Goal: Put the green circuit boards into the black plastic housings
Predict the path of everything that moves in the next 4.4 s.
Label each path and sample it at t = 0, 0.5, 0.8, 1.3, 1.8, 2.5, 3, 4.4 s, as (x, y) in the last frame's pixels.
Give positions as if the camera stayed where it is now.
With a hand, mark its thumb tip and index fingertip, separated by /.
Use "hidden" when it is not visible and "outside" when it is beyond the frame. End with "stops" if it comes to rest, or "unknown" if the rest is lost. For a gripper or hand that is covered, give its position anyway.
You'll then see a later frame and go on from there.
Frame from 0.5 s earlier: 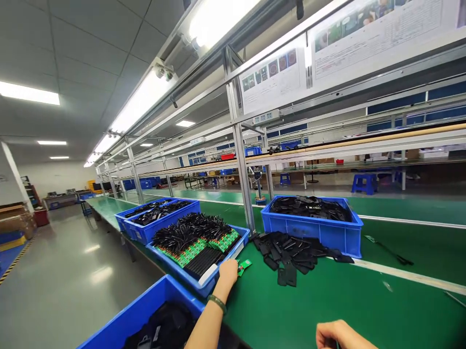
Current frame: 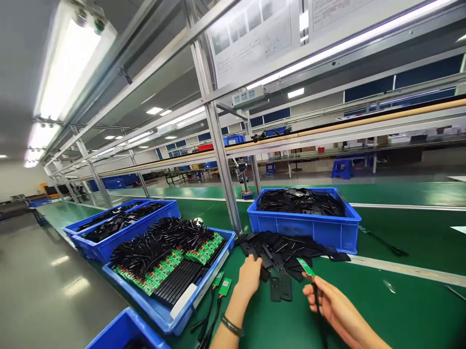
green circuit board with black cables: (306, 268) (320, 279) (321, 298) (321, 299) (318, 304) (313, 303) (317, 309) (334, 326)
black plastic housing: hidden (310, 290) (318, 300) (320, 302) (318, 308) (313, 306) (318, 313) (335, 329)
left hand: (257, 274)/(263, 269) (312, 300)/(308, 277) (322, 308)/(315, 288) (325, 304)/(321, 287) (318, 294)/(316, 293) (314, 291)/(311, 290) (323, 299)/(319, 295) outside/(346, 327)
right hand: (312, 275)/(306, 280) (335, 296)/(322, 277) (337, 313)/(326, 294) (337, 317)/(326, 299) (328, 321)/(334, 318) (325, 318)/(339, 347) (328, 313)/(333, 327) (376, 273)/(381, 286)

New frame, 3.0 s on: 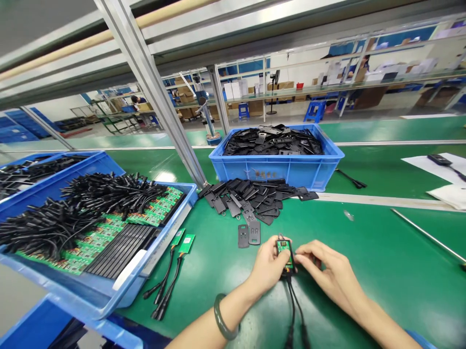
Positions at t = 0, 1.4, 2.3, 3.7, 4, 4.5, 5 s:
green circuit board with black cables: (285, 255) (300, 267) (293, 252) hidden hidden hidden hidden
green circuit board with black cables: (187, 243) (187, 243) (187, 243) hidden (233, 233) (307, 233) (287, 247)
black plastic housing: (285, 257) (300, 265) (293, 252) hidden (384, 254) stops
black plastic housing: hidden hidden hidden hidden hidden (229, 216) (282, 252)
flat black plastic cover: (254, 233) (254, 233) (311, 242) hidden (384, 251) stops
left hand: (293, 247)/(288, 240) (316, 290)/(311, 264) (311, 283)/(306, 261) (194, 252)/(196, 243) (225, 258)/(229, 248) (234, 222)/(227, 219) (289, 262)/(281, 238)
right hand: (296, 258)/(299, 266) (340, 209)/(342, 219) (317, 235)/(314, 226) unknown

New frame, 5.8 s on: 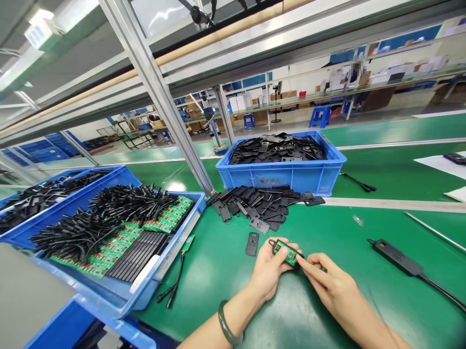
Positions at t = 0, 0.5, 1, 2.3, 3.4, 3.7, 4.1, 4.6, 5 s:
green circuit board with black cables: (287, 253) (285, 256) (284, 256) (297, 274) (286, 250) (289, 253) (292, 257) hidden hidden
black plastic housing: (286, 255) (285, 257) (285, 257) (298, 277) (287, 251) (291, 253) (294, 260) stops
flat black plastic cover: (315, 201) (315, 201) (315, 201) (315, 201) (305, 206) (309, 228) (302, 257) (298, 259) (298, 261)
left hand: (289, 247)/(285, 242) (285, 247)/(279, 242) (287, 249)/(280, 243) (301, 276)/(304, 281) (303, 260)/(294, 251) (309, 272)/(300, 253) (315, 294)/(309, 258) (316, 287)/(309, 259) (314, 281)/(310, 266)
right hand: (308, 272)/(292, 258) (299, 273)/(308, 285) (297, 271)/(303, 290) (305, 266)/(301, 269) (311, 211)/(310, 207) (312, 229)/(309, 213) (307, 253)/(302, 239) (303, 253)/(305, 246) (303, 246)/(305, 261)

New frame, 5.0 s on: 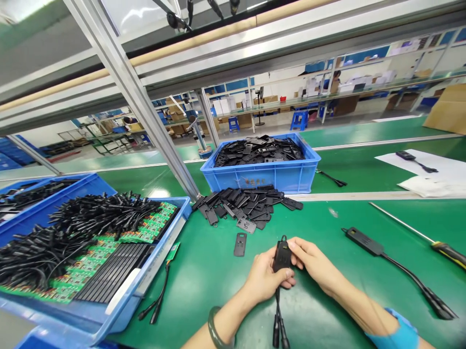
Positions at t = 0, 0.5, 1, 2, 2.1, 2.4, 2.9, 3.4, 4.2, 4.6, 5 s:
green circuit board with black cables: (173, 252) (173, 252) (210, 246) (284, 233) (283, 235) (282, 232) (275, 245) (272, 250) stops
black plastic housing: (282, 258) (282, 252) (305, 250) (356, 246) stops
black plastic housing: hidden hidden hidden (235, 219) (235, 218) (249, 221) (274, 248) (271, 250) stops
flat black plastic cover: (282, 256) (283, 251) (308, 249) (356, 244) stops
left hand: (298, 272)/(294, 259) (297, 269)/(291, 246) (185, 263)/(186, 255) (227, 220)/(234, 209) (228, 224)/(232, 212) (246, 231)/(246, 218) (277, 253)/(272, 233) (273, 242)/(272, 238) (272, 242)/(267, 238) stops
right hand: (286, 241)/(289, 255) (284, 244)/(280, 241) unknown

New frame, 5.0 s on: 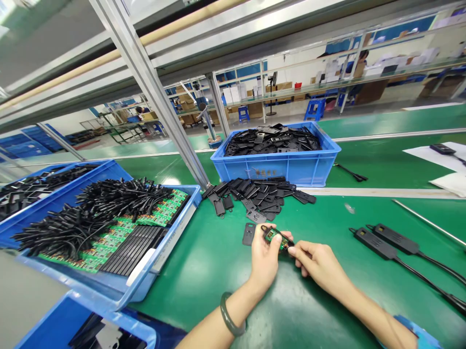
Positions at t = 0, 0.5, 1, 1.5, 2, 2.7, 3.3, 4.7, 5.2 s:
green circuit board with black cables: (278, 239) (288, 251) (289, 252) (287, 251) (285, 240) (286, 240) hidden hidden hidden
black plastic housing: (278, 240) (288, 254) (289, 255) (287, 252) (285, 241) (287, 243) (294, 252) hidden hidden
flat black plastic cover: (305, 197) (305, 197) (305, 197) (305, 197) (304, 196) (296, 243) (296, 250) hidden hidden
left hand: (281, 233)/(274, 229) (298, 254)/(301, 252) (295, 258)/(303, 255) (295, 251)/(295, 247) (302, 254)/(293, 242) (311, 271)/(302, 244) (312, 268)/(308, 253) (195, 206)/(188, 206) (175, 190)/(174, 180)
right hand: (288, 249)/(299, 267) (299, 247)/(291, 247) (298, 248)/(294, 250) (313, 231)/(313, 236) (317, 199)/(314, 197) (302, 234)/(300, 228) (301, 233)/(303, 248) unknown

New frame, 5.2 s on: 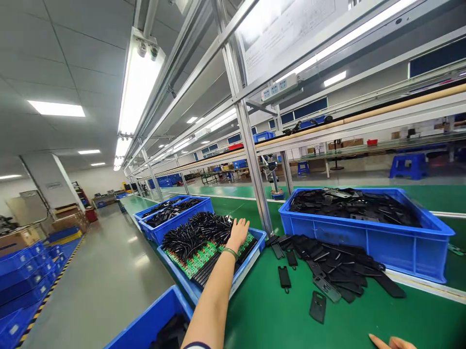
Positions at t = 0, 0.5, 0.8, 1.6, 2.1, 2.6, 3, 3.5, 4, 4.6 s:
strip of green circuit boards with cables: (202, 256) (204, 255) (203, 253) (400, 324) (385, 337) (402, 346) (397, 348) (402, 348) (412, 347) (319, 291)
green circuit board with black cables: hidden hidden hidden outside outside outside outside outside outside (414, 345)
left hand: (250, 229)/(250, 221) (198, 248)/(208, 241) (201, 239)/(204, 242) (364, 303)/(366, 306) (371, 315)/(378, 331) (388, 333)/outside (389, 332)/(392, 348) (391, 328)/(394, 342) (401, 342)/(404, 348) (329, 311)/(323, 282)

